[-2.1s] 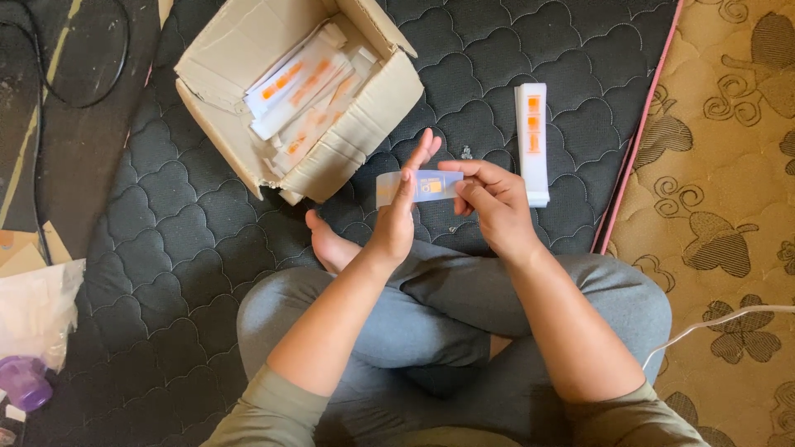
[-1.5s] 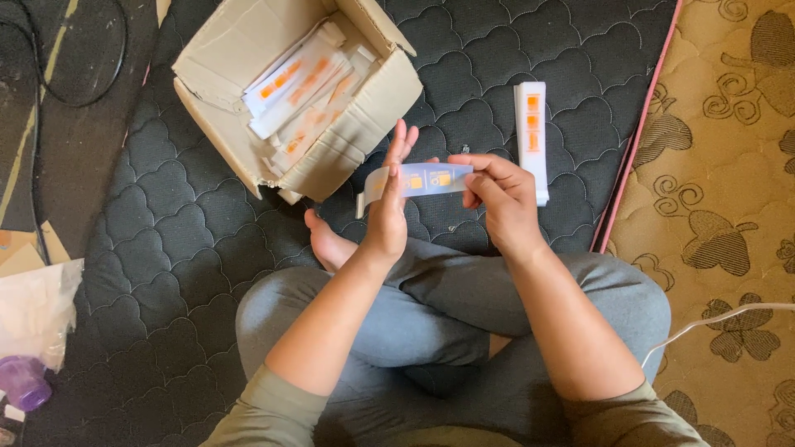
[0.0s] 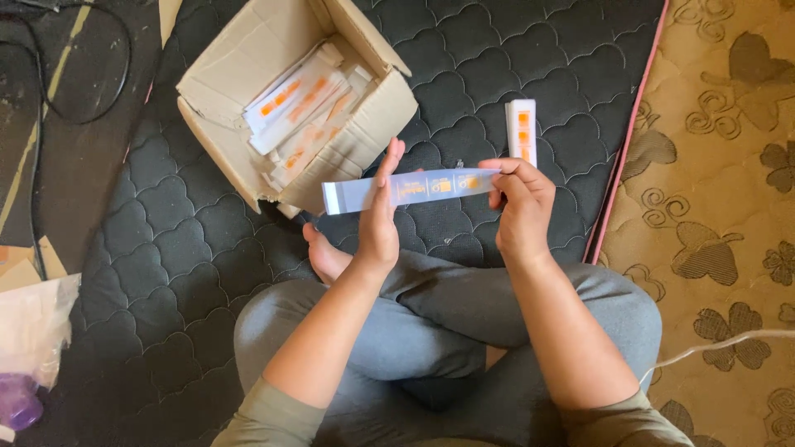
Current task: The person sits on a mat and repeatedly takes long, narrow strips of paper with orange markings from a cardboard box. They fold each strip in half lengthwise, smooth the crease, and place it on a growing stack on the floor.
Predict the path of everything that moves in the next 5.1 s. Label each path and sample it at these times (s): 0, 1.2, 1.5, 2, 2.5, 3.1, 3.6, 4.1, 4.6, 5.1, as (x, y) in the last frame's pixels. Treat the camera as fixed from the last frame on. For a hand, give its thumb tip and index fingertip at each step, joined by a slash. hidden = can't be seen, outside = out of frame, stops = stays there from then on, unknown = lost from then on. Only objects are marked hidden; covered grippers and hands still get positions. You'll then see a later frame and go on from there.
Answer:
translucent strip with orange print: (410, 189) (437, 181) (443, 179) (448, 174) (447, 159) (496, 187) (495, 199) (462, 157) (443, 150) (437, 155)
left hand: (381, 178)/(393, 142) (371, 177)/(386, 145) (369, 175)/(388, 145) (368, 170)/(393, 153) (374, 163)/(382, 152) (432, 234)/(442, 210) (457, 269)/(464, 255) (451, 239)/(450, 226) (443, 229)/(439, 220) (446, 234)/(445, 224)
right hand: (496, 180)/(483, 163) (530, 171)/(518, 155) (535, 169)/(524, 153) (538, 166)/(530, 150) (529, 153)/(541, 126) (572, 138)/(594, 125) (505, 154)/(521, 129) (453, 211)/(452, 151) (446, 222)/(449, 153) (445, 224)/(448, 154)

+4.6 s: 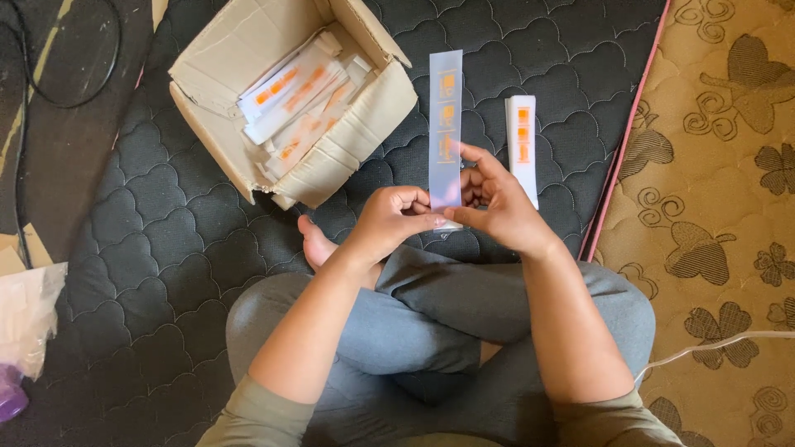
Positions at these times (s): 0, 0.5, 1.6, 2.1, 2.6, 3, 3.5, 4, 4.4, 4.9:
translucent strip with orange print: (445, 143) (439, 148) (449, 165) (461, 171) (467, 178) (471, 181) (474, 185) (477, 191) stops
left hand: (443, 223)/(439, 214) (446, 228)/(445, 218) (448, 245)/(446, 235) (450, 250)/(449, 237) (448, 254)/(451, 240) (448, 256)/(451, 243) (452, 258)/(454, 245) (452, 262)/(454, 251) (450, 267)/(456, 255) (468, 265)/(469, 250)
right hand: (446, 216)/(451, 146) (445, 218)/(450, 147) (454, 195)/(458, 142) (457, 186)/(462, 142) (464, 176)/(468, 140) (470, 170)/(481, 127) (482, 150)/(484, 120) (506, 134)/(493, 135) (511, 132)/(495, 144) (512, 137)/(499, 148)

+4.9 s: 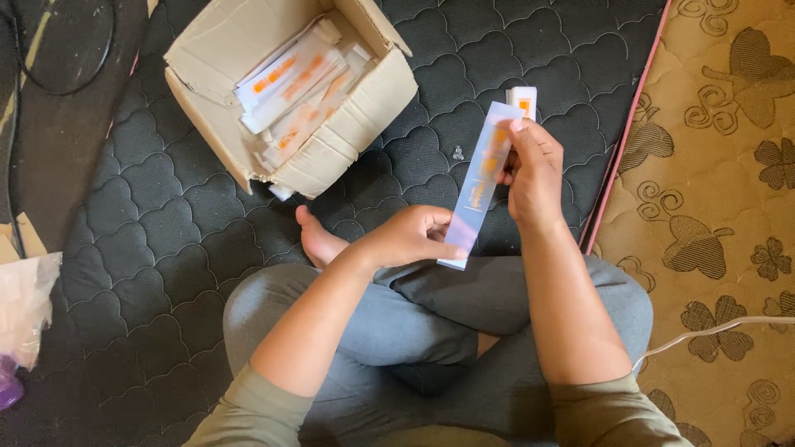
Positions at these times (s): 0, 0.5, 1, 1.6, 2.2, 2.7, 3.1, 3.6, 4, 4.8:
translucent strip with orange print: (479, 186) (447, 203) (432, 201) (429, 204) (434, 202) (444, 201) (454, 196) (459, 196) (464, 201) (469, 202)
left hand: (468, 255)/(469, 241) (452, 186)/(468, 197) (441, 176)/(455, 187) (439, 170)/(451, 184) (443, 180)/(456, 187) (454, 192)/(464, 197) (458, 206)/(461, 207) (459, 224)/(458, 225) (464, 244)/(459, 243) (465, 273)/(453, 272)
right hand: (514, 127)/(501, 138) (466, 152)/(454, 159) (451, 160)/(442, 169) (442, 166)/(440, 177) (451, 158)/(447, 171) (459, 155)/(454, 163) (468, 150)/(463, 159) (474, 145)/(468, 156) (479, 142)/(473, 156) (483, 141)/(477, 155)

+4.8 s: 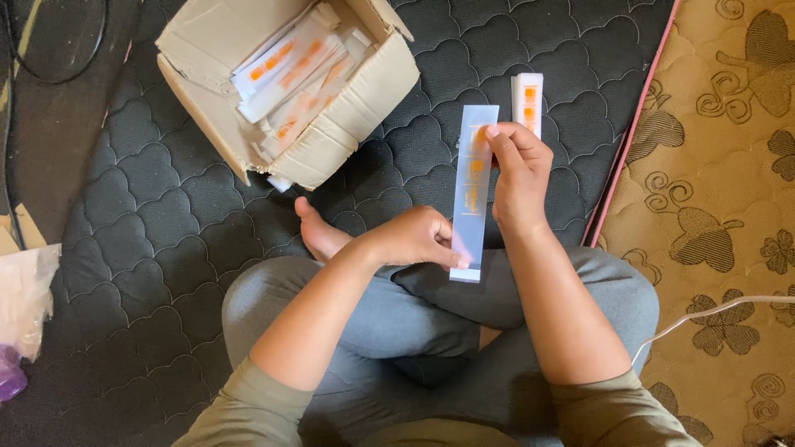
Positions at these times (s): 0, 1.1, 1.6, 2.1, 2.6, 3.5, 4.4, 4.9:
translucent strip with orange print: (472, 194) (473, 193) (483, 180) (453, 143) (449, 138) (451, 150) (488, 171) (486, 185)
left hand: (467, 267)/(456, 265) (467, 273)/(450, 275) (460, 259)/(449, 259) (380, 157)/(380, 151) (370, 162)/(368, 150) (378, 161)/(379, 143) (406, 172)/(391, 153) (423, 191)/(419, 178)
right hand: (488, 130)/(481, 145) (491, 127)/(485, 142) (518, 121)/(511, 135) (528, 151)/(539, 141) (524, 153)/(518, 144) (519, 140)/(536, 112) (444, 179)/(440, 146) (427, 186)/(420, 163)

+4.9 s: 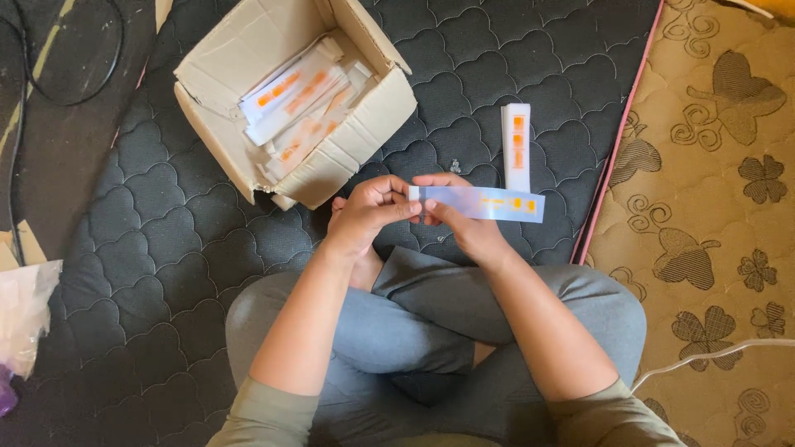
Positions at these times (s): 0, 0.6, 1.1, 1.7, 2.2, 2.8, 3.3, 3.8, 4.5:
translucent strip with orange print: (479, 202) (480, 205) (480, 204) (477, 201) (477, 200) (468, 202) (462, 201) (450, 199) (435, 195)
left hand: (421, 208)/(417, 196) (421, 200)/(420, 199) (424, 197)/(424, 198) (409, 191)/(408, 194) (399, 186)/(396, 189) (388, 182)/(384, 185) (383, 179)/(379, 183) (369, 173)/(367, 176) (357, 172)/(354, 177)

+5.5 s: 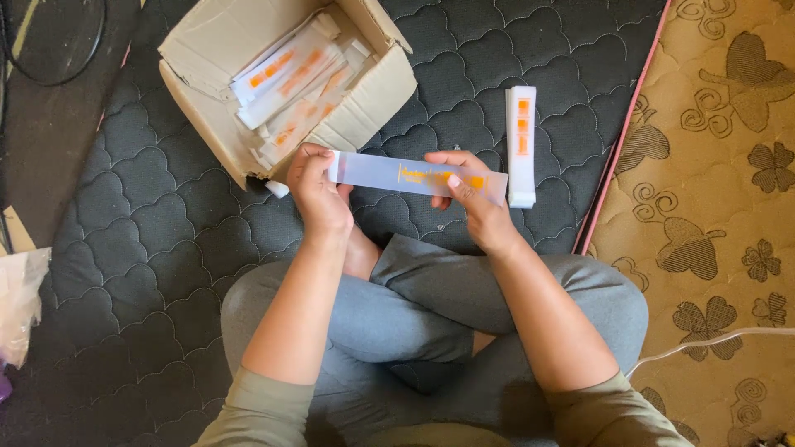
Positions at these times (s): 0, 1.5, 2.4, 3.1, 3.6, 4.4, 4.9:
translucent strip with orange print: (417, 178) (406, 153) (382, 161) (372, 184) (373, 184) (378, 181) (378, 179)
left hand: (332, 156)/(328, 161) (323, 138)/(318, 135) (358, 156)/(377, 124) (434, 193)/(435, 208) (431, 188)/(430, 213) (415, 171)/(439, 154) (402, 166)/(431, 146)
right hand: (450, 179)/(431, 156) (475, 155)/(460, 135) (464, 168)/(452, 146) (431, 199)/(412, 180) (431, 198)/(415, 172) (441, 192)/(424, 163) (447, 186)/(432, 161)

